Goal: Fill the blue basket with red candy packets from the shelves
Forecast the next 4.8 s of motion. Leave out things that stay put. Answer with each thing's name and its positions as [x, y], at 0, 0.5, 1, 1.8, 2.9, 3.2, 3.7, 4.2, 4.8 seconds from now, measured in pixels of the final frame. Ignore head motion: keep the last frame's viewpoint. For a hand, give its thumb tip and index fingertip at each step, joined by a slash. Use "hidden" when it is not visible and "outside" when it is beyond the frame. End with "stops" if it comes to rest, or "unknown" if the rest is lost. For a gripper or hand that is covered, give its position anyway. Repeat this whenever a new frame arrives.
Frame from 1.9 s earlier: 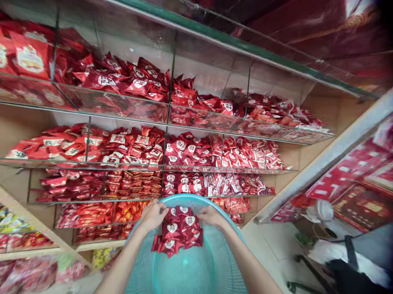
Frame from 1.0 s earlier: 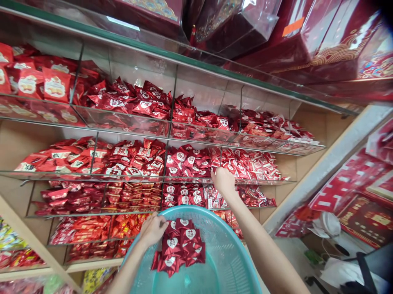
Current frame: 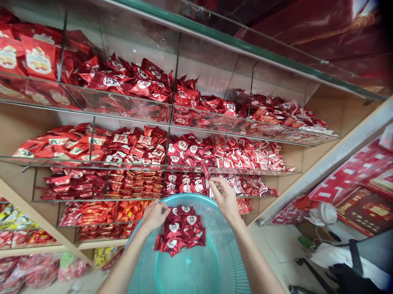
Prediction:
blue plastic basket: [187, 253] [187, 254] [187, 256] [186, 249] [188, 242] [191, 251] [188, 259] stops
dark red candy packet: [207, 174] [186, 201] [177, 225] [180, 214] hidden hidden hidden hidden hidden
dark red candy packet: hidden hidden hidden hidden [172, 149] [185, 156] [185, 210] [179, 225] [180, 208]
left hand: [169, 209]/[167, 213] [169, 209]/[167, 213] [169, 209]/[168, 212] [170, 209]/[167, 213] [168, 210]/[167, 212] [170, 209]/[167, 213] [170, 209]/[168, 212] [170, 208]/[168, 212] [171, 198]/[170, 210]
right hand: [211, 183]/[209, 183] [196, 199]/[195, 204] [181, 221]/[185, 223] [190, 206]/[191, 214] [174, 152]/[174, 156] [189, 147]/[189, 150] [189, 211]/[191, 213] [183, 249]/[180, 246] [188, 208]/[185, 207]

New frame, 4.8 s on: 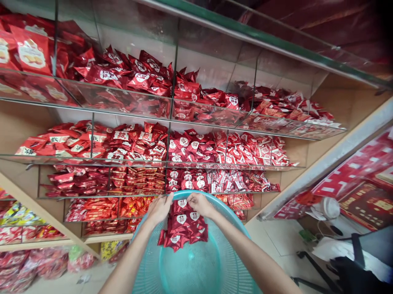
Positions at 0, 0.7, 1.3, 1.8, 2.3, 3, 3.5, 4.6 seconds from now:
blue plastic basket: [190, 252] [189, 241] [192, 238] [193, 239] [193, 242] [191, 244] stops
dark red candy packet: hidden hidden [185, 152] [185, 152] [202, 151] [198, 208] stops
right hand: [190, 204]/[187, 203] [191, 203]/[187, 200] [187, 156]/[189, 155] [184, 157]/[184, 153] [199, 150]/[199, 139] [195, 197]/[194, 197] [196, 215]/[196, 194] [197, 211]/[198, 200]

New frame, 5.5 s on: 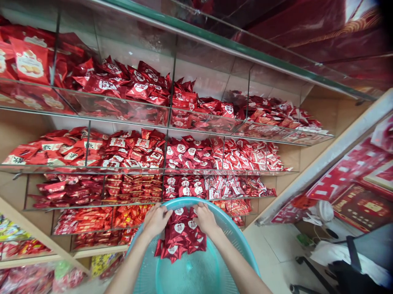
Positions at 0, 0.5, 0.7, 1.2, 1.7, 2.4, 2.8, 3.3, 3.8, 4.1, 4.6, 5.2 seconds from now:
blue plastic basket: [190, 256] [191, 256] [191, 256] [191, 256] [190, 255] [192, 244] [191, 241] [191, 242] [192, 251] [192, 251] [190, 254] [191, 256]
dark red candy packet: hidden hidden hidden hidden hidden [191, 152] [191, 152] [192, 152] [194, 151] [192, 163] [182, 226] [180, 227]
right hand: [198, 218]/[193, 209] [194, 216]/[187, 209] [193, 217]/[186, 208] [194, 217]/[187, 209] [194, 217]/[187, 210] [204, 158]/[202, 157] [190, 158]/[195, 159] [191, 157]/[194, 157] [196, 151]/[196, 153] [202, 170]/[202, 172] [188, 219]/[192, 220] [186, 223]/[189, 222]

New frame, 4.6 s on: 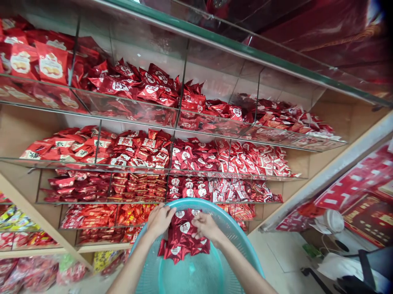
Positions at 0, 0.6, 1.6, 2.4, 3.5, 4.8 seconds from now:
blue plastic basket: [193, 256] [193, 259] [192, 254] [192, 243] [196, 257] [193, 249]
dark red candy packet: hidden hidden hidden [186, 155] [208, 191] [205, 226]
left hand: [175, 208]/[171, 216] [178, 213]/[171, 218] [175, 242]/[173, 215] [180, 236]/[173, 214] [182, 228]/[174, 213] [182, 224]/[173, 216]
right hand: [191, 221]/[195, 222] [189, 224]/[192, 224] [189, 220]/[193, 223] [189, 155]/[190, 152] [209, 188]/[209, 189] [205, 229]/[205, 223]

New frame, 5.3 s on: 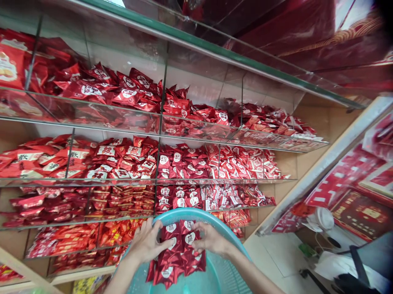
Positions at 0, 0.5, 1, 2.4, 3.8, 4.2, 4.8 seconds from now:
blue plastic basket: [185, 265] [185, 262] [184, 257] [186, 269] [184, 277] [183, 277] [183, 267]
dark red candy packet: hidden hidden hidden [189, 182] [173, 225] [174, 225] hidden
left hand: [172, 240]/[163, 230] [171, 240]/[163, 230] [171, 238]/[163, 230] [163, 222]/[163, 227] [160, 219]/[161, 225] stops

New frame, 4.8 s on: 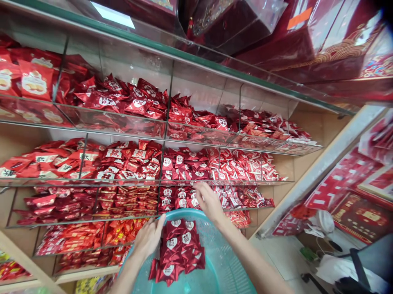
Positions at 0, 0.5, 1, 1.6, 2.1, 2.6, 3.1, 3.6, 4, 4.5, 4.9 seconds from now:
blue plastic basket: [186, 264] [187, 258] [187, 257] [189, 272] [189, 271] [188, 271] [188, 267] [188, 263] stops
dark red candy packet: hidden hidden [202, 162] [193, 215] [191, 220] hidden hidden hidden hidden hidden hidden
dark red candy packet: hidden hidden hidden hidden hidden hidden hidden [204, 173] [206, 172] [210, 171] [215, 168]
right hand: [198, 193]/[191, 188] [208, 168]/[202, 166] [206, 169]/[201, 162] [200, 221]/[190, 210] [199, 226]/[190, 220] unknown

